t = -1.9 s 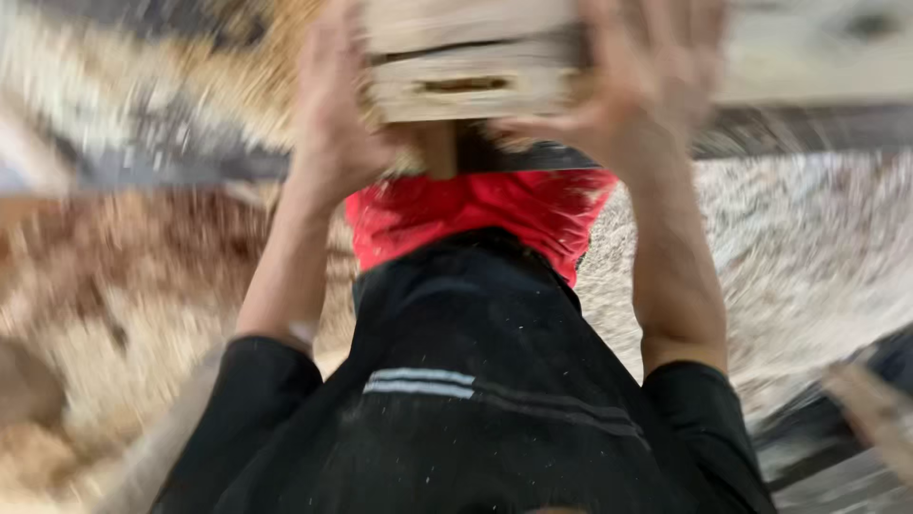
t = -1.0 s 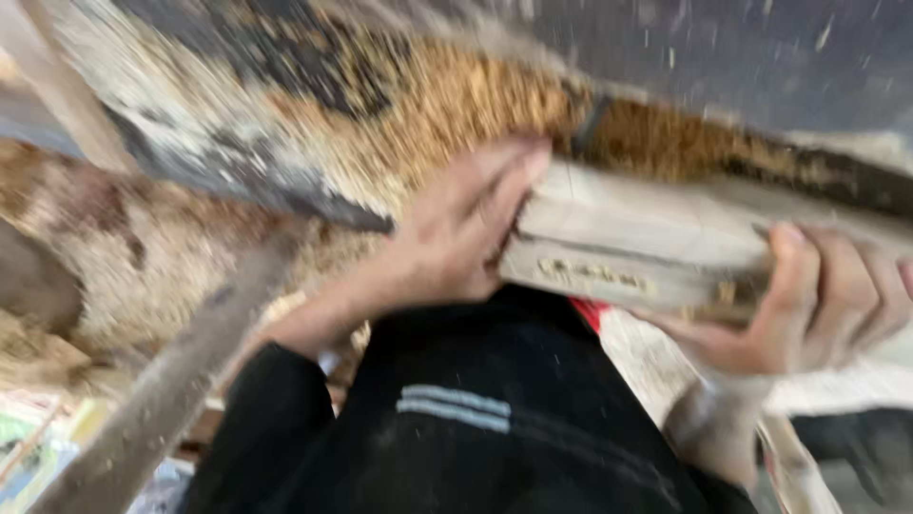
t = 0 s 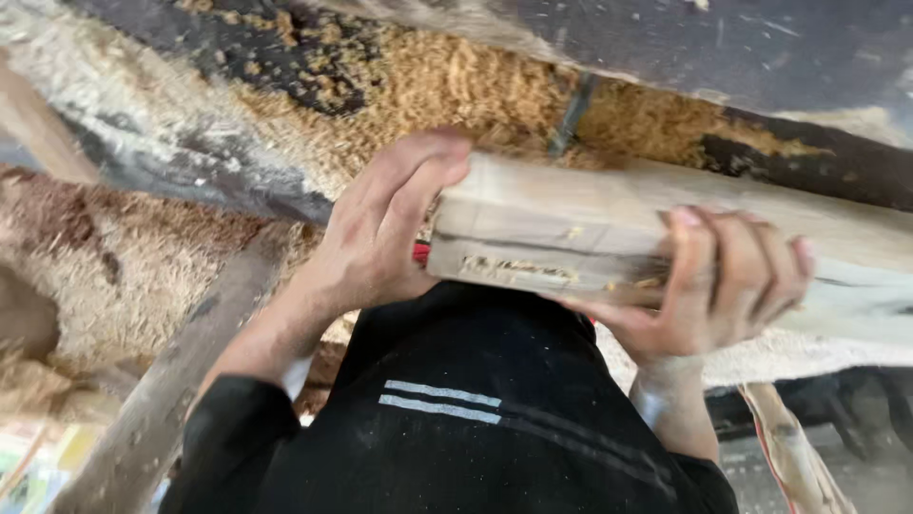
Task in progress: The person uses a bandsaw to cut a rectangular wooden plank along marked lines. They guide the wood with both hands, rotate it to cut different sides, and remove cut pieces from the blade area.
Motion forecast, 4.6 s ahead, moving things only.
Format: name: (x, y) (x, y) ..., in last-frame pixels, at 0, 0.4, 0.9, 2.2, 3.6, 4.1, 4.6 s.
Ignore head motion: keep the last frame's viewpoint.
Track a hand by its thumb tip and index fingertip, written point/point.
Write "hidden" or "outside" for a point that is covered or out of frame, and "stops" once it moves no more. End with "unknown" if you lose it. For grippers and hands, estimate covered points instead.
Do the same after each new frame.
cracked wooden plank with a slot: (685, 240) (687, 218) (669, 232) (773, 244) (774, 213) (863, 195) (794, 151)
left hand: (478, 237)/(457, 148) (464, 231)/(446, 134) (451, 229)/(428, 135) (545, 226)/(520, 135) (462, 184)/(486, 98) (536, 198)/(554, 77) (476, 144)/(463, 30)
right hand: (554, 292)/(676, 221) (538, 281)/(667, 203) (526, 288)/(653, 205) (647, 293)/(788, 213) (617, 231)/(748, 137) (663, 211)/(823, 104) (611, 193)/(780, 90)

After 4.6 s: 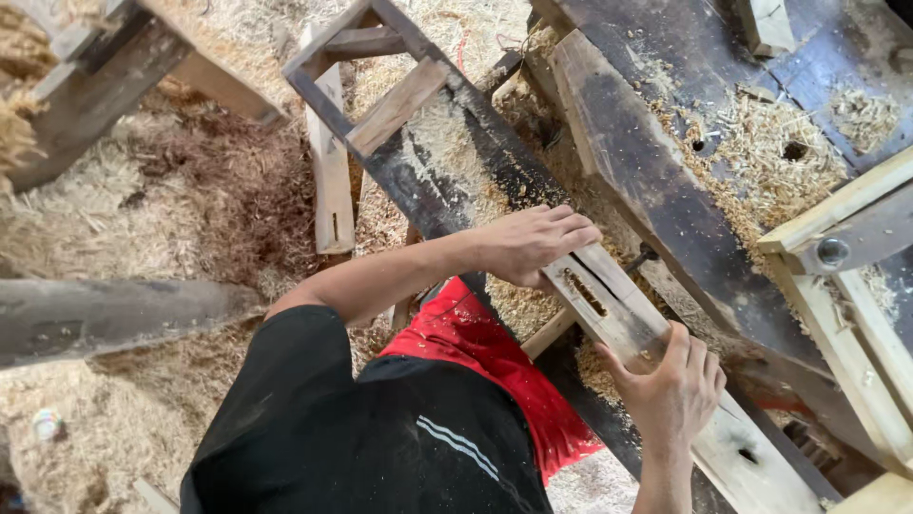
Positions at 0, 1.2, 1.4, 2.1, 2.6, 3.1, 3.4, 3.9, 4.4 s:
cracked wooden plank with a slot: (682, 383) (642, 407) (642, 407) (658, 416) (592, 368) (586, 364) (631, 399) (606, 402) (594, 476)
right hand: (608, 350)/(686, 331) (541, 417)/(585, 376) (515, 436)/(537, 406) (609, 460)/(596, 433) outside (450, 487)/(470, 475) (525, 434)/(532, 401) (652, 499)/(665, 496) outside

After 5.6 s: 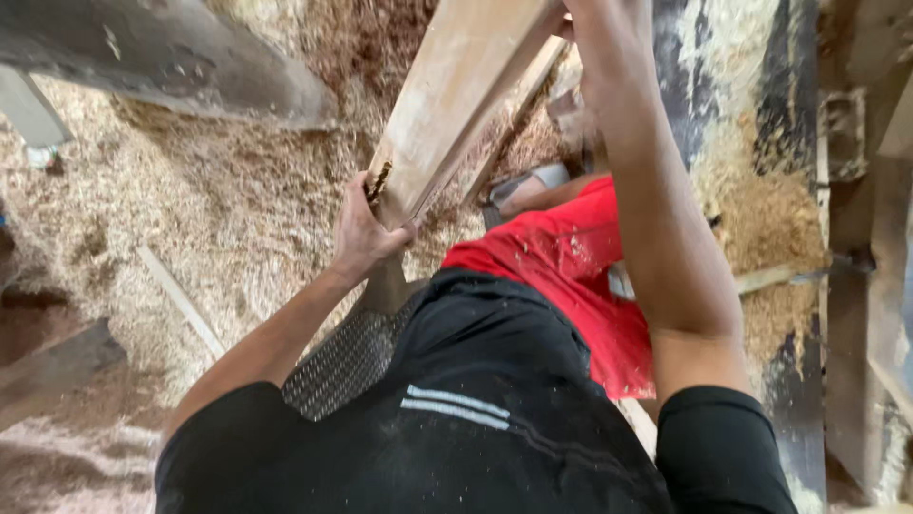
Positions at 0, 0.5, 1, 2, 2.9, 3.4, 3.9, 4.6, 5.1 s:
cracked wooden plank with a slot: (464, 71) (440, 81) (464, 61) (516, 18) stops
pale wooden plank with pencil lines: hidden hidden (450, 141) (500, 82) (575, 133) (590, 159) (621, 281) (654, 330) (705, 309)
left hand: (423, 200)/(373, 139) (491, 107)/(411, 35) (478, 112)/(419, 99) (503, 166)/(465, 143) (515, 173)/(513, 212) (569, 34)/(553, 98) (597, 115)/(614, 126) (619, 174)/(607, 140) (689, 167)/(652, 136)

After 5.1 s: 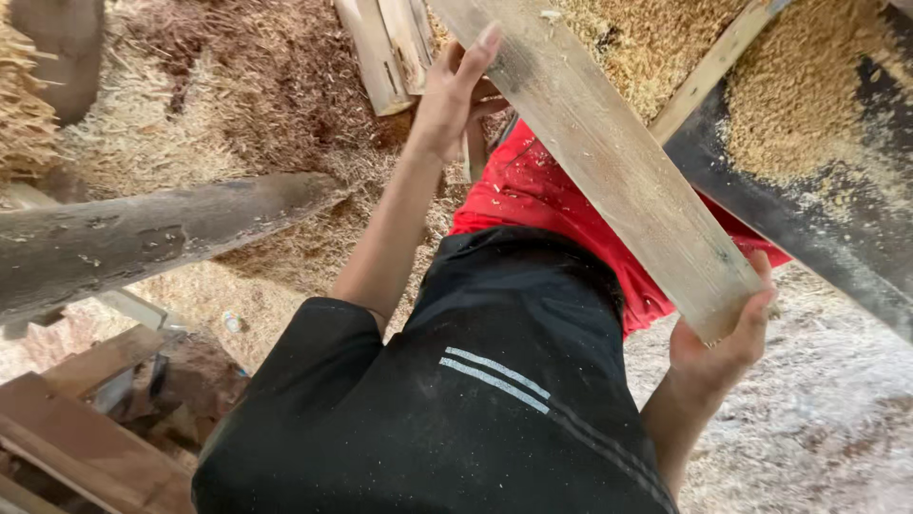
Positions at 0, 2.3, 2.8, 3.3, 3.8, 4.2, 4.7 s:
pale wooden plank with pencil lines: (592, 136) (761, 245) (896, 287) (799, 165) (830, 167) (839, 155) (871, 124)
left hand: (493, 15)/(490, 8) (611, 46)/(640, 26) (622, 52)/(657, 29) (617, 24)/(640, 10) (577, 32)/(623, 41) (605, 22)/(645, 31) outside/(667, 12)
right hand: (782, 305)/(761, 258) (868, 326)/outside (748, 260)/(881, 216) (864, 212)/(882, 205) (726, 265)/(866, 217) (751, 268)/(893, 225) (776, 256)/outside

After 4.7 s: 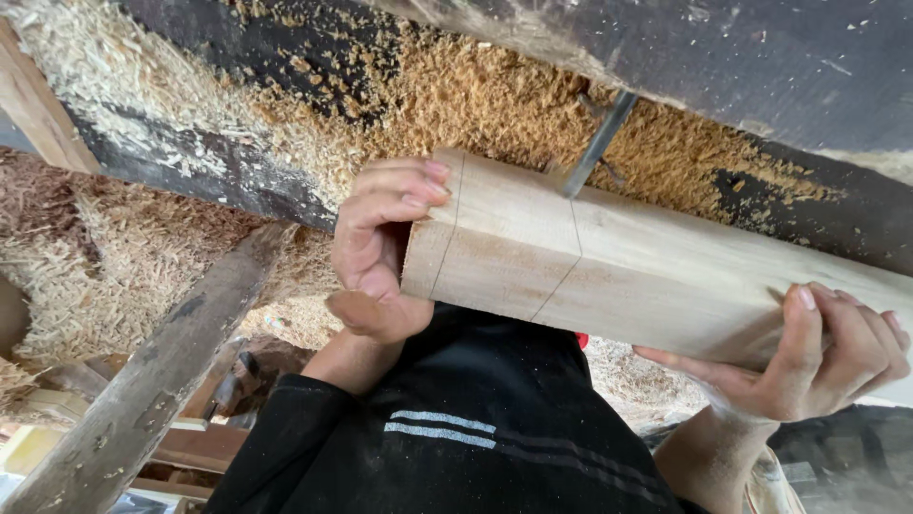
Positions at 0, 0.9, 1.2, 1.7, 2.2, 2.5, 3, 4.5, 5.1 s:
pale wooden plank with pencil lines: (685, 283) (716, 262) (698, 297) (696, 279) (705, 271) (712, 265) (708, 290) (707, 295) (700, 267)
left hand: (322, 316)/(421, 215) (327, 301)/(431, 179) (367, 255)/(435, 176) (348, 301)/(439, 217) (345, 296)/(443, 206) (346, 290)/(443, 199) (384, 282)/(448, 199) (364, 290)/(451, 198) (377, 279)/(455, 176)
right hand: (642, 348)/(794, 294) (651, 325)/(808, 268) (639, 311)/(781, 251) (635, 343)/(773, 284) (639, 342)/(790, 282) (645, 331)/(795, 272) (650, 331)/(787, 267) (650, 325)/(788, 266) (653, 322)/(789, 267)

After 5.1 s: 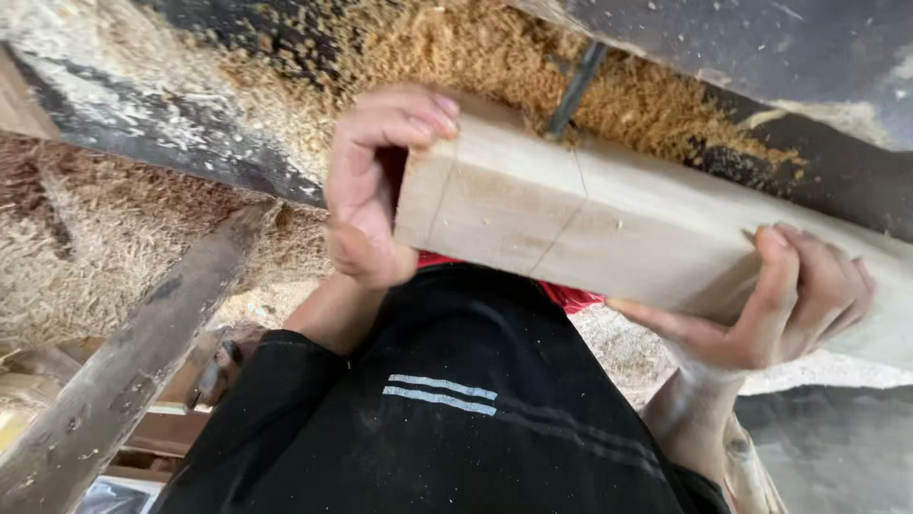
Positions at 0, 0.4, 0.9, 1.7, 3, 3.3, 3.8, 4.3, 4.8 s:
pale wooden plank with pencil lines: (671, 236) (689, 251) (701, 235) (692, 251) (704, 251) (711, 245) (719, 231) (708, 265) (720, 246)
left hand: (346, 240)/(430, 142) (336, 247)/(425, 145) (348, 248)/(440, 144) (368, 286)/(449, 181) (391, 266)/(458, 192) (371, 301)/(460, 190) (379, 295)/(471, 174) (398, 287)/(467, 190) (391, 305)/(477, 186)
right hand: (628, 296)/(758, 240) (625, 299)/(753, 248) (628, 293)/(761, 241) (633, 314)/(772, 260) (640, 315)/(781, 264) (646, 319)/(789, 265) (653, 303)/(810, 248) (657, 306)/(796, 254) (663, 319)/(814, 264)

